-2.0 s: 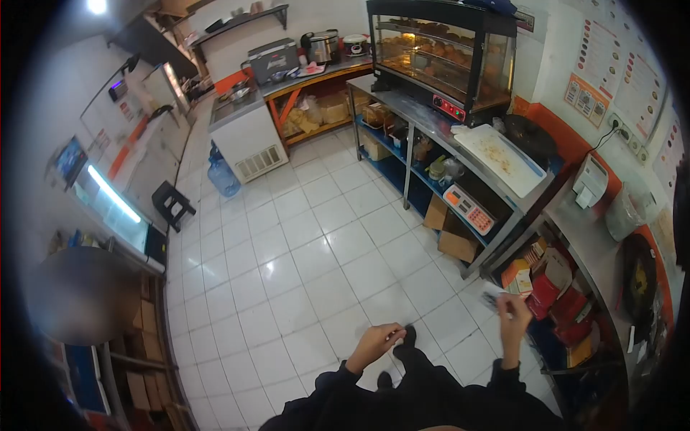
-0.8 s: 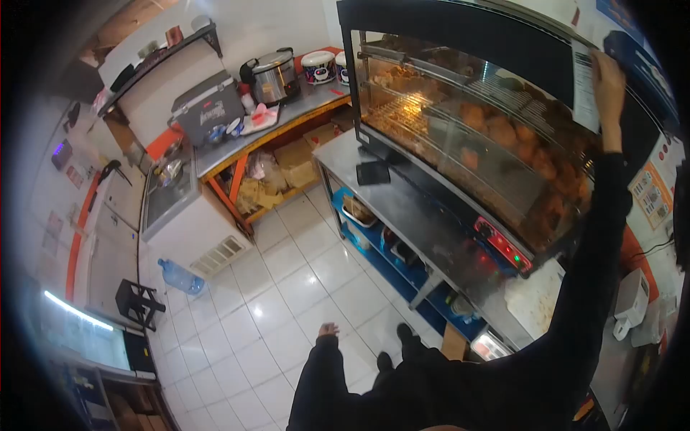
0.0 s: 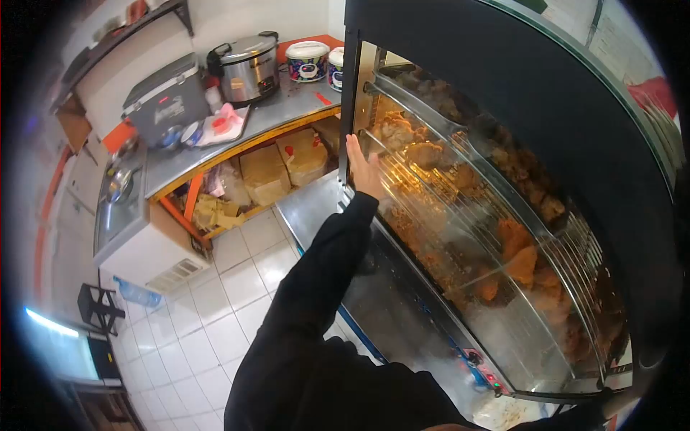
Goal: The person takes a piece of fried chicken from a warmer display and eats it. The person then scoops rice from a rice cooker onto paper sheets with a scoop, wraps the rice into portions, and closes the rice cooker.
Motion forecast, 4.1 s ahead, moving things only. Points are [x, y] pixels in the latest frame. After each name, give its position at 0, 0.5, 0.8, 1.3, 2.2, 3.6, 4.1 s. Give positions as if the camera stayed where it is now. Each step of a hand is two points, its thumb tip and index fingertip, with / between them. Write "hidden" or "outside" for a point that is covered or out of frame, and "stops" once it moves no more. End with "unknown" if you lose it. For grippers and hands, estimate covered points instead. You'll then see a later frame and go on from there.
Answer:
sliding glass door of food warmer: [415, 178] [466, 197] [480, 224] [452, 148] stops
left hand: [376, 156]/[355, 138] [417, 185]/[391, 164] [417, 254]/[439, 225] [348, 175]/[364, 184] [344, 159]/[360, 167] [300, 143]/[315, 149] [305, 146]/[319, 152]

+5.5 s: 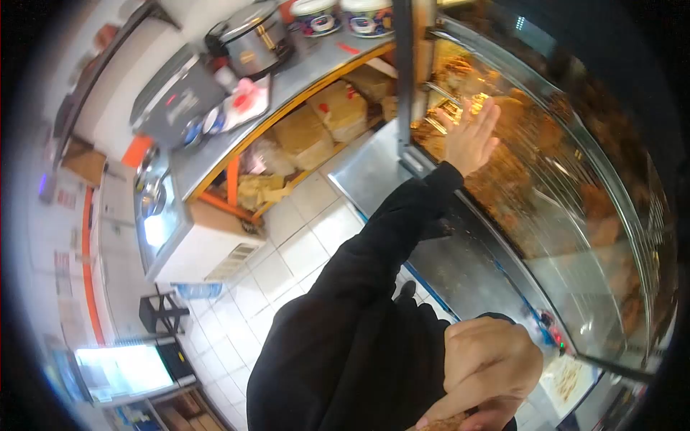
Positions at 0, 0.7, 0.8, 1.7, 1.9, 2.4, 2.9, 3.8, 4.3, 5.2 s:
piece of fried chicken: [444, 423] [142, 161] [140, 155] hidden hidden hidden hidden hidden hidden hidden
white and blue paper bowl: [215, 120] [215, 120] [215, 120] [210, 126] [196, 147] [182, 167] stops
pink rice scoop: [248, 86] [248, 86] [248, 86] [243, 87] [263, 92] hidden hidden [267, 92] [272, 101] [266, 54]
small red cup in plastic wrap: [243, 102] [243, 102] [243, 102] [243, 102] [243, 102] [214, 106] [213, 109] stops
left hand: [497, 137]/[495, 106] [222, 157]/[220, 148] [206, 160]/[205, 154] [211, 140]/[210, 142] [200, 158]/[200, 161] [194, 174]/[196, 185] [198, 197]/[201, 198] [215, 134]/[217, 135] [234, 126]/[229, 125] [210, 28]/[211, 25]
right hand: outside/[427, 410] [143, 160]/[141, 165] [142, 157]/[137, 158] [214, 86]/[216, 85] [241, 97]/[242, 91] [199, 118]/[196, 114] [195, 129]/[190, 128] [252, 96]/[254, 93] [262, 93]/[261, 88] [250, 24]/[248, 20]

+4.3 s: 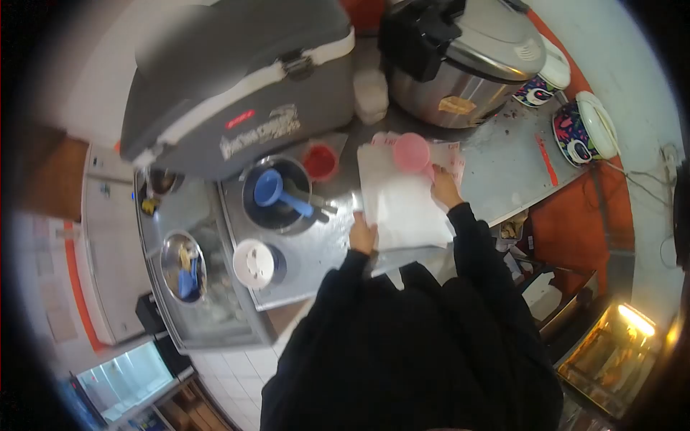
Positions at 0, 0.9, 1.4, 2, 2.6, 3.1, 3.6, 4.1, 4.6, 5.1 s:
pink rice scoop: [414, 155] [508, 110] [536, 116] hidden outside outside [439, 23] [428, 16] [441, 56] [454, 30]
large rice cooker lid: [485, 32] [472, 22] [486, 9] outside outside stops
left hand: [375, 225]/[361, 213] [455, 2]/outside outside unknown
right hand: [437, 180]/[437, 168] [526, 79]/[525, 63] [548, 61]/[554, 65] unknown

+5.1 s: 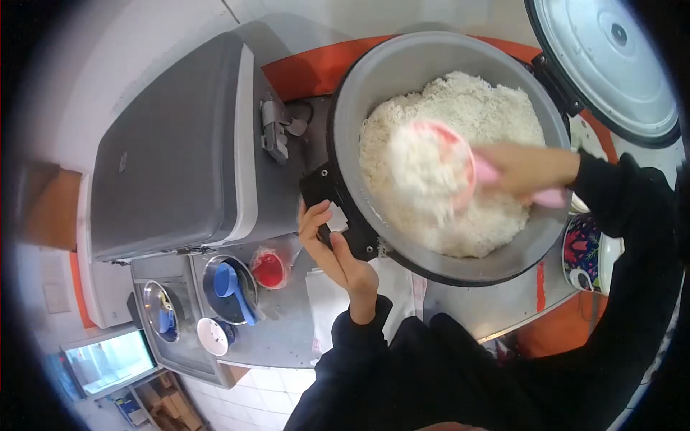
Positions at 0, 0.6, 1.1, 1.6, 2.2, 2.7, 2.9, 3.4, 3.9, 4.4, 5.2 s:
pink rice scoop: [440, 164] [416, 194] [440, 214] [518, 293] [366, 321] [373, 319] [450, 312] [460, 295] stops
white rice wrapping sheet: [345, 302] [345, 302] [345, 302] [345, 302] [345, 302] [345, 302] [363, 312] [363, 311] [359, 318] [360, 314] [368, 314]
left hand: [333, 232]/[330, 215] [336, 231]/[323, 214] [338, 231]/[326, 216] [339, 319]/[341, 309] [354, 355]/[348, 339] [345, 365]/[349, 352] [339, 362]/[340, 358] [336, 363]/[332, 360] [341, 362]/[332, 356] [356, 362]/[349, 355] [324, 334]/[320, 328]
right hand: [487, 188]/[477, 174] [466, 197]/[458, 182] [484, 236]/[482, 209] [530, 339]/[512, 344] [392, 339]/[373, 327] [384, 346]/[387, 333] [433, 336]/[464, 320] [379, 357]/[379, 348] [372, 352]/[378, 344] [369, 352]/[379, 346] [399, 326]/[405, 327]

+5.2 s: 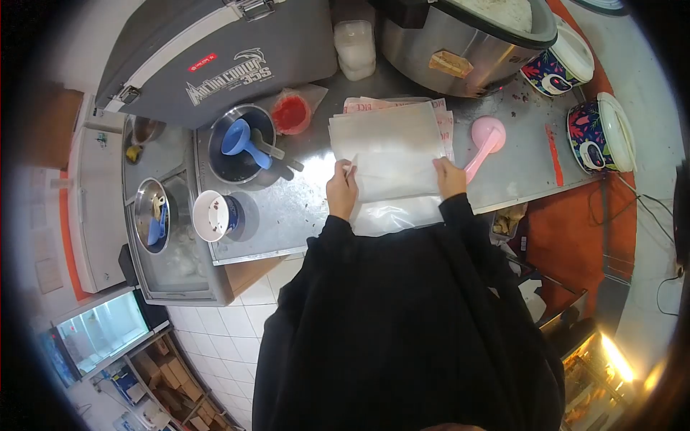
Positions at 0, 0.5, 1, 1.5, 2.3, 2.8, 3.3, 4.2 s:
white rice wrapping sheet: [396, 167] [384, 163] [396, 192] [398, 193] [398, 181] [397, 171] [409, 168] [456, 184]
left hand: [352, 173]/[348, 165] [401, 199]/[407, 176] [388, 181]/[381, 167] [390, 185]/[389, 180] [375, 179]/[375, 180] [374, 177]/[372, 174] [404, 154]/[398, 149] [471, 190]/[449, 154]
right hand: [434, 163]/[440, 168] [394, 143]/[391, 129] [409, 191]/[401, 183] [405, 190]/[402, 189] [420, 181]/[421, 175] [418, 175]/[417, 168] [398, 188]/[385, 168] [465, 199]/[478, 174]

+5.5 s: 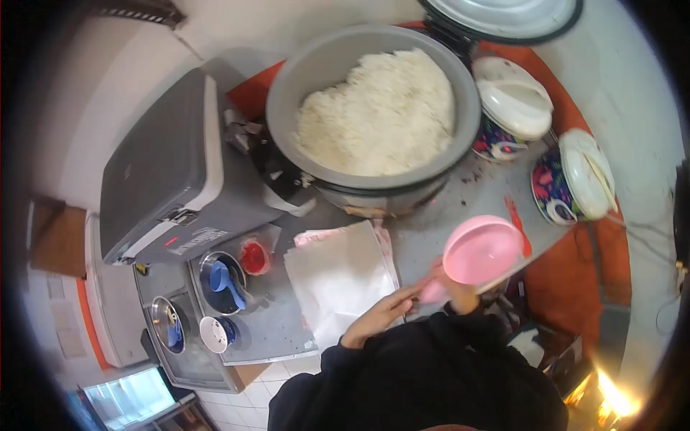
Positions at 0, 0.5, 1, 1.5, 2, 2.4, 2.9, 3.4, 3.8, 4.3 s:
pink rice scoop: [481, 252] [339, 95] [345, 155] [338, 100] [349, 157] [361, 164] [328, 132] [343, 122] [412, 263] [346, 279]
left hand: [413, 304]/[422, 287] [270, 167]/[252, 161] [274, 172]/[267, 164] [278, 177]/[273, 166] [274, 176]/[278, 165] [275, 179]/[279, 168] [276, 178]/[271, 166] [272, 182]/[268, 172] [342, 323]/[338, 309] [349, 343]/[338, 318]
right hand: [449, 271]/[442, 257] [355, 86]/[351, 76] [377, 144]/[368, 132] [368, 89]/[362, 76] [379, 135]/[368, 122] [399, 154]/[393, 137] [365, 138]/[370, 138] [385, 152]/[392, 147] [434, 301]/[435, 310] [365, 303]/[352, 284]

